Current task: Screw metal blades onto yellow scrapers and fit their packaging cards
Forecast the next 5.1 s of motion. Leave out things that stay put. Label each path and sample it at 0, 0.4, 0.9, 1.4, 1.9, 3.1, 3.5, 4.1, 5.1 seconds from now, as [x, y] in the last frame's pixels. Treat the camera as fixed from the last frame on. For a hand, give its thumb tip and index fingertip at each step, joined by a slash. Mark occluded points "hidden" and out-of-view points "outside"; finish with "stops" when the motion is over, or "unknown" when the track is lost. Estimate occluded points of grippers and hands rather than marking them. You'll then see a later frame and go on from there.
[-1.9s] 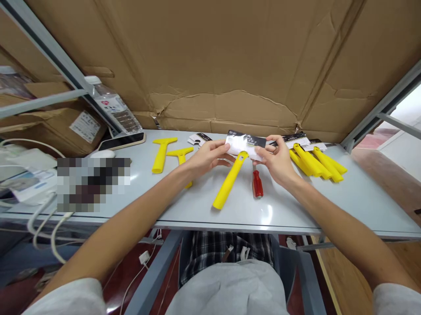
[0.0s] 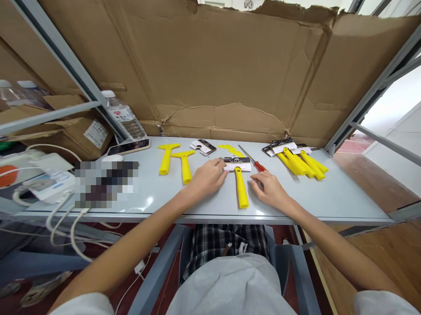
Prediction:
yellow scraper with packaging card: [239, 179] [239, 179] [241, 180] [250, 178] [299, 154] [304, 157] stops
yellow scraper handle: [185, 165] [185, 165] [185, 165] [185, 165] [185, 165] [185, 165] [187, 167] [187, 160] [222, 179]
left hand: [227, 172]/[226, 169] [226, 190]/[226, 178] [226, 190]/[225, 178] [226, 191]/[227, 179] [226, 191]/[226, 179] [225, 181]/[223, 177] [195, 151]/[185, 148] [197, 158]/[193, 138] [230, 166]/[223, 164]
right hand: [252, 182]/[249, 180] [251, 194]/[249, 179] [241, 178]/[246, 181] [248, 175]/[247, 169] [296, 149]/[295, 142] [270, 149]/[270, 146] [255, 151]/[257, 155] [252, 156]/[254, 159] [247, 158]/[253, 162]

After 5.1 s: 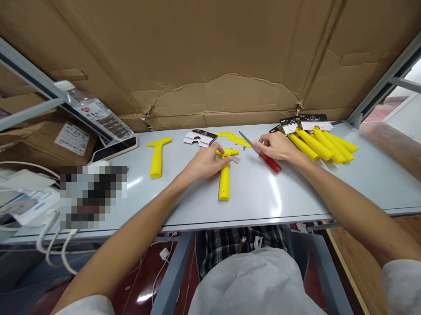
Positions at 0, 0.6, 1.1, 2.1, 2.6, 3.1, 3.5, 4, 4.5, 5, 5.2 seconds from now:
yellow scraper handle: [225, 174] [225, 173] [230, 176] [239, 180] [239, 185] stops
metal blade: hidden hidden hidden hidden [215, 157] [214, 150] [230, 153] [229, 148] [230, 149] [233, 149] [238, 141]
left hand: [232, 158]/[224, 156] [218, 153]/[220, 142] [220, 156]/[222, 149] [220, 160]/[223, 148] [212, 164]/[208, 164] [210, 150]/[207, 157] [224, 153]/[227, 158] [219, 151]/[222, 150] [218, 151]/[222, 150] [225, 158]/[225, 156] [236, 156]/[232, 158]
right hand: [252, 145]/[260, 149] [264, 148]/[263, 145] [264, 144]/[265, 140] [251, 147]/[244, 146] [244, 165]/[236, 165] [245, 162]/[236, 160] [241, 152]/[238, 148] [241, 149]/[243, 146] [242, 148]/[244, 146] [244, 143]/[246, 139] [239, 149]/[241, 146]

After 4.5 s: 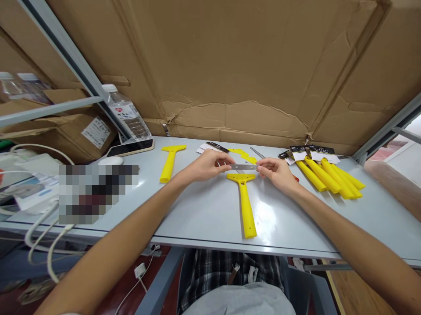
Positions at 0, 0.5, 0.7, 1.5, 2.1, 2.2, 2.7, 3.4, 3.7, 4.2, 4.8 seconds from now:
yellow scraper handle: [245, 205] [245, 205] [245, 205] [245, 205] [237, 205] [237, 204] [242, 205] [240, 205] [236, 207] [233, 202] [224, 202]
metal blade: [244, 167] [248, 168] [254, 161] [248, 167] [247, 168] [247, 168] [250, 166] [248, 168] [247, 172] [246, 169] [243, 170]
left hand: [231, 167]/[234, 167] [237, 175]/[236, 173] [249, 175]/[244, 176] [235, 181]/[234, 171] [243, 167]/[241, 166] [243, 167]/[242, 166] [246, 167]/[246, 164] [245, 166]/[241, 161] [245, 168]/[236, 162] [239, 163]/[234, 158] [240, 167]/[244, 174]
right hand: [254, 168]/[255, 166] [258, 164]/[258, 160] [254, 169]/[254, 165] [254, 174]/[250, 172] [255, 173]/[251, 172] [255, 173]/[251, 172] [257, 170]/[253, 169] [253, 173]/[252, 172] [251, 175]/[250, 174] [252, 175]/[251, 170] [249, 178]/[248, 174]

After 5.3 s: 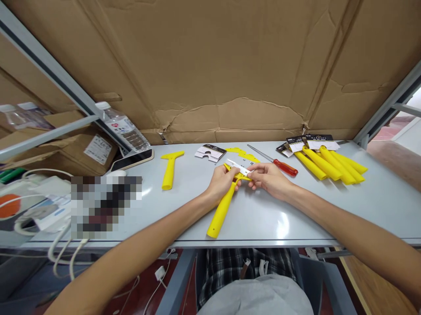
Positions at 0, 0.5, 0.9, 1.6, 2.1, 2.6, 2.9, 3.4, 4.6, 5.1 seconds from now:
yellow scraper handle: [225, 202] [235, 200] [234, 201] [260, 179] [260, 181] [258, 185] [258, 185] [258, 186] [255, 196] [254, 197]
metal blade: [239, 167] [240, 165] [240, 166] [261, 150] [259, 152] [256, 156] [255, 156] [253, 158] [249, 164] [248, 166]
yellow plastic clamp plate: [249, 157] [249, 157] [249, 157] [249, 157] [249, 157] hidden hidden hidden [223, 149] [225, 154]
left hand: [241, 170]/[243, 172] [242, 167]/[245, 166] [243, 167]/[245, 167] [227, 159]/[229, 159] [218, 157]/[223, 156] [240, 157]/[248, 155] [242, 158]/[249, 158] [237, 159]/[246, 154] [226, 159]/[226, 142] [232, 164]/[232, 144]
right hand: [247, 175]/[246, 171] [251, 171]/[252, 167] [251, 169]/[250, 166] [270, 152]/[269, 146] [269, 154]/[268, 147] [267, 158]/[266, 150] [267, 158]/[265, 151] [266, 160]/[263, 153] [261, 167]/[259, 158] [259, 168]/[258, 159]

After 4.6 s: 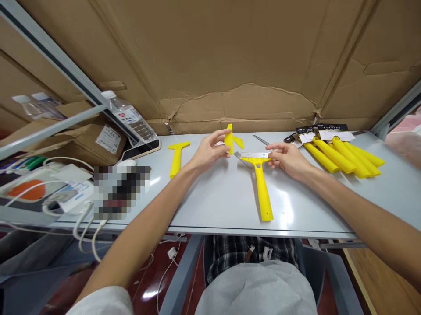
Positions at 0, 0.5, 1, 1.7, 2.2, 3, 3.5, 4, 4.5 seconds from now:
yellow scraper handle: [261, 187] [260, 189] [259, 190] [258, 191] [261, 192] [248, 190] [232, 191] [230, 194] [229, 194]
yellow plastic clamp plate: [229, 139] [230, 143] [236, 148] [253, 160] [256, 163] [248, 157] [248, 160] [252, 164] [252, 164]
left hand: [232, 149]/[232, 132] [238, 154]/[238, 133] [236, 143]/[232, 137] [248, 155]/[245, 154] [253, 164]/[246, 157] [253, 162]/[260, 165] [251, 167]/[252, 172] [254, 169]/[250, 180] [255, 169]/[249, 180]
right hand: [267, 158]/[265, 149] [265, 159]/[264, 150] [264, 159]/[263, 152] [264, 160]/[264, 155] [263, 155]/[261, 156] [260, 158]/[262, 153] [254, 166]/[255, 162] [256, 165]/[258, 168] [255, 161]/[256, 166]

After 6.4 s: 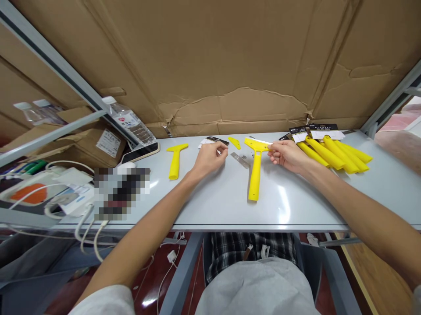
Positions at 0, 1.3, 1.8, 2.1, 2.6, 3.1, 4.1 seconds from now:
yellow scraper handle: [255, 171] [255, 180] [255, 182] [253, 186] stops
metal blade: [261, 141] [255, 149] [253, 150] [253, 153] stops
yellow plastic clamp plate: [257, 144] [252, 153] [251, 154] [251, 157] stops
left hand: [227, 152]/[229, 152] [235, 159]/[236, 162] [233, 152]/[233, 155] [240, 153]/[240, 155] [244, 157]/[243, 159] [241, 156]/[241, 151] [242, 157]/[241, 151]
right hand: [267, 148]/[269, 151] [262, 154]/[265, 157] [260, 156]/[264, 158] [258, 158]/[261, 160] [257, 159]/[259, 161] stops

